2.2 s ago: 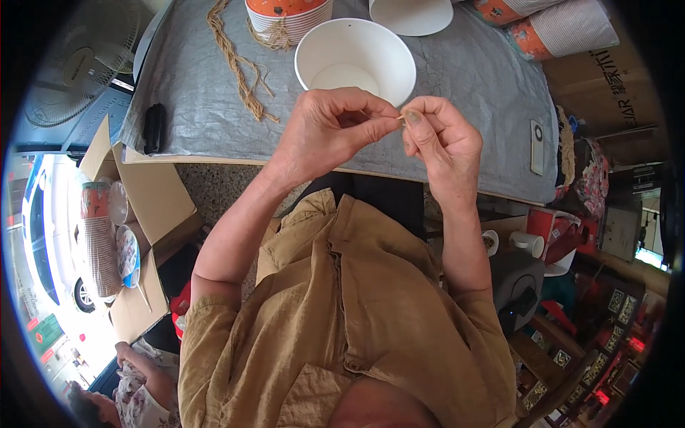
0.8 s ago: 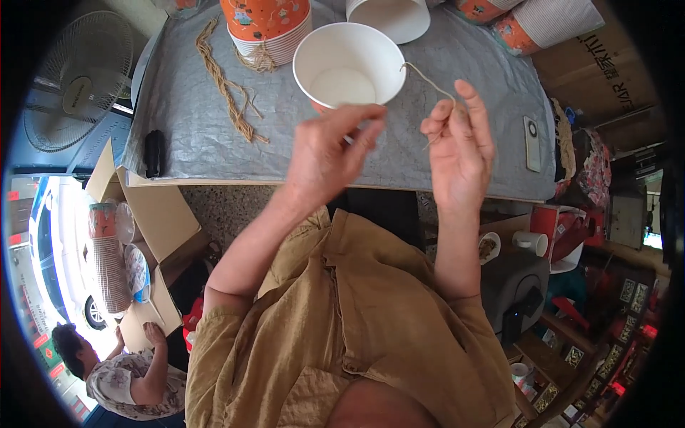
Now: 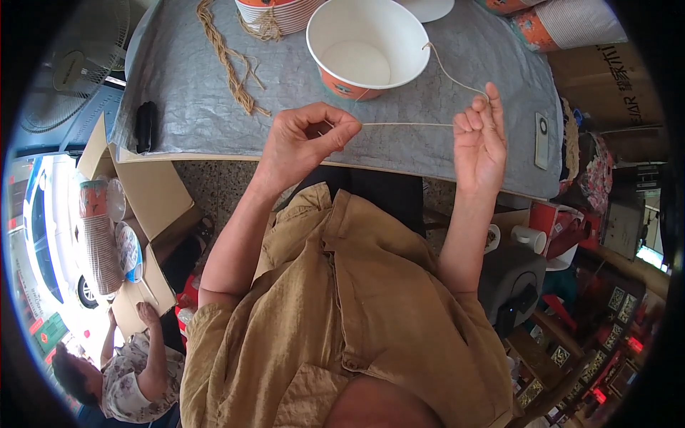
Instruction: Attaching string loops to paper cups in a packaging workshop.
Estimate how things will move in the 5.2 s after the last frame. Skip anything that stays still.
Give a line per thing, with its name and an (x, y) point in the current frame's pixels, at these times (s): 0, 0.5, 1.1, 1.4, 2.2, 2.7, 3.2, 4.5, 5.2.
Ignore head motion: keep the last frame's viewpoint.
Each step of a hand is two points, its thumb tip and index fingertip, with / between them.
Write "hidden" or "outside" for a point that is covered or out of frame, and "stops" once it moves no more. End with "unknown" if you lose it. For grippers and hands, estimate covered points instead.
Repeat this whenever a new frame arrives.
orange paper cup with white interior: (366, 47) (366, 47) (366, 47) (366, 47) (366, 47) (369, 36) (360, 66) (353, 64) (366, 55)
piece of twine: (447, 124) (423, 134) (391, 147) (395, 144) (413, 133) (398, 11) (358, 108) (412, 96) (420, 85)
left hand: (356, 128)/(354, 128) (342, 138)/(339, 138) (371, 151)/(370, 147) (377, 154)/(381, 126) (377, 135)/(366, 136) (337, 77)/(338, 60) (318, 124)/(324, 115) (320, 129)/(326, 116) (324, 118)/(339, 109)
right hand: (489, 110)/(489, 84) (454, 127)/(462, 104) (389, 154)/(390, 134) (391, 155)/(393, 133) (424, 132)/(422, 131) (415, 11)/(409, 10) (373, 108)/(378, 110) (351, 116)/(356, 115) (359, 108)/(360, 113)

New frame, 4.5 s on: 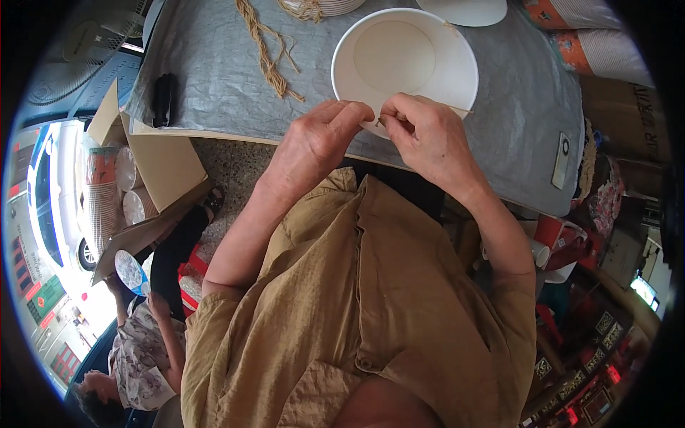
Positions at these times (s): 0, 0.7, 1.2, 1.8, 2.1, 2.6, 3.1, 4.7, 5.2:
orange paper cup with white interior: (404, 66) (417, 58) (420, 53) (426, 72) (434, 75) (437, 72) (442, 77) (444, 65) (428, 62)
piece of twine: (456, 108) (465, 98) (444, 103) (456, 99) (469, 124) (431, 120) (465, 77) (465, 81) (449, 81)
left hand: (358, 126)/(367, 114) (364, 115)/(380, 107) (406, 106)/(417, 102) (413, 123)/(423, 116) (425, 136)/(427, 133) (443, 103)/(449, 94) (480, 96)/(496, 65) (461, 111)/(459, 121) (415, 117)/(412, 110)
right hand: (392, 117)/(397, 117) (400, 110)/(399, 114) (469, 96)/(470, 79) (430, 138)/(426, 137) (448, 137)/(459, 135) (445, 138)/(457, 137) (448, 132)/(459, 132) (474, 114)/(480, 114) (450, 106)/(452, 106)

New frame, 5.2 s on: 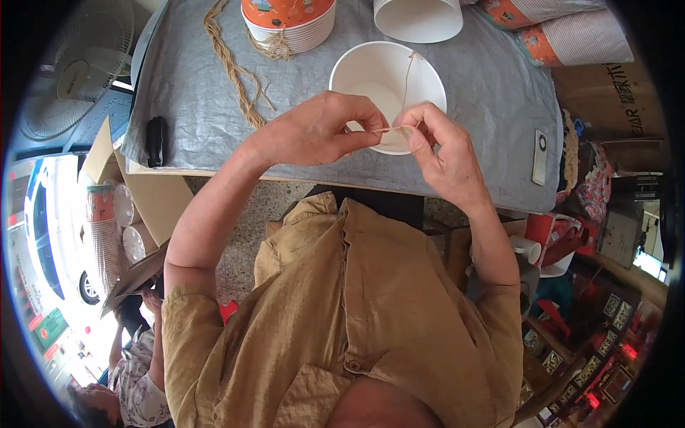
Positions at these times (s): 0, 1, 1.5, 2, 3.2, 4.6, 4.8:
orange paper cup with white interior: (387, 88) (379, 88) (382, 93) (380, 99) (381, 95) (391, 95) (390, 94)
piece of twine: (405, 105) (379, 125) (387, 117) (392, 120) (367, 117) (372, 125) (366, 122)
left hand: (376, 144)/(373, 138) (370, 118)/(383, 127) (377, 121)/(377, 139) (371, 129)/(372, 143) (346, 129)/(348, 119) (356, 129)/(354, 118) (356, 126)/(352, 115)
right hand: (408, 128)/(410, 129) (395, 121)/(392, 129) (392, 132)/(394, 134) (390, 137)/(388, 138) (380, 112)/(371, 120) (369, 112)/(366, 119) (368, 114)/(365, 123)

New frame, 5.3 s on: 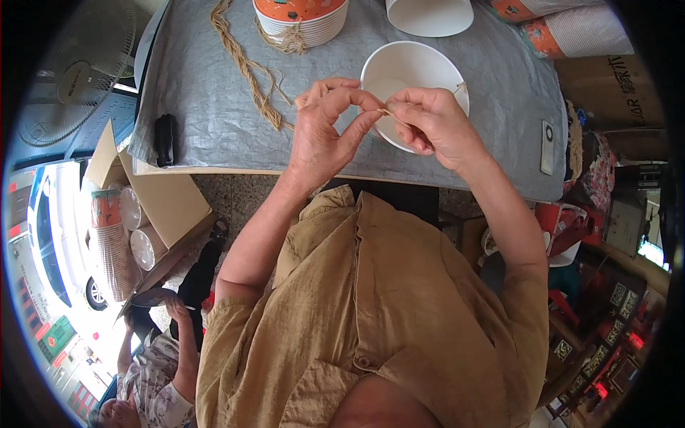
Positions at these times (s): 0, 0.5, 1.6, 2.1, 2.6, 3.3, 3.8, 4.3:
orange paper cup with white interior: (414, 88) (414, 89) (413, 91) (417, 96) (419, 98) (422, 100) stops
left hand: (377, 117)/(372, 108) (381, 112)/(371, 96) (384, 119)/(382, 111) (387, 122)/(386, 112) (388, 124)/(389, 117) (392, 122)/(386, 120) stops
right hand: (392, 108)/(389, 115) (390, 124)/(397, 109) (397, 118)/(397, 114) (400, 114)/(397, 118) (400, 104)/(389, 101) (399, 119)/(400, 120) (413, 108)/(403, 106) (410, 120)/(406, 115)

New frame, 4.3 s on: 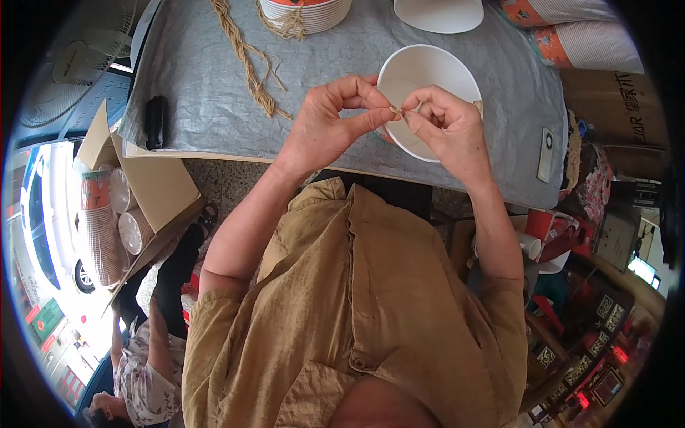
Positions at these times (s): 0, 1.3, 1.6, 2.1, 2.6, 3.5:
orange paper cup with white interior: (427, 98) (432, 103) (432, 104) (432, 107) (437, 110) (462, 41)
piece of twine: (405, 111) (409, 104) (409, 102) (413, 98) (427, 99) (358, 9)
left hand: (392, 116)/(386, 113) (398, 115)/(394, 111) (400, 118)/(396, 111) (400, 119)/(399, 104) (396, 118)/(397, 109) (400, 86)/(418, 85)
right hand: (409, 115)/(405, 109) (414, 104)/(405, 104) (416, 100)/(407, 101) (423, 96)/(415, 96) (451, 102)/(451, 105) (548, 147)/(570, 69)

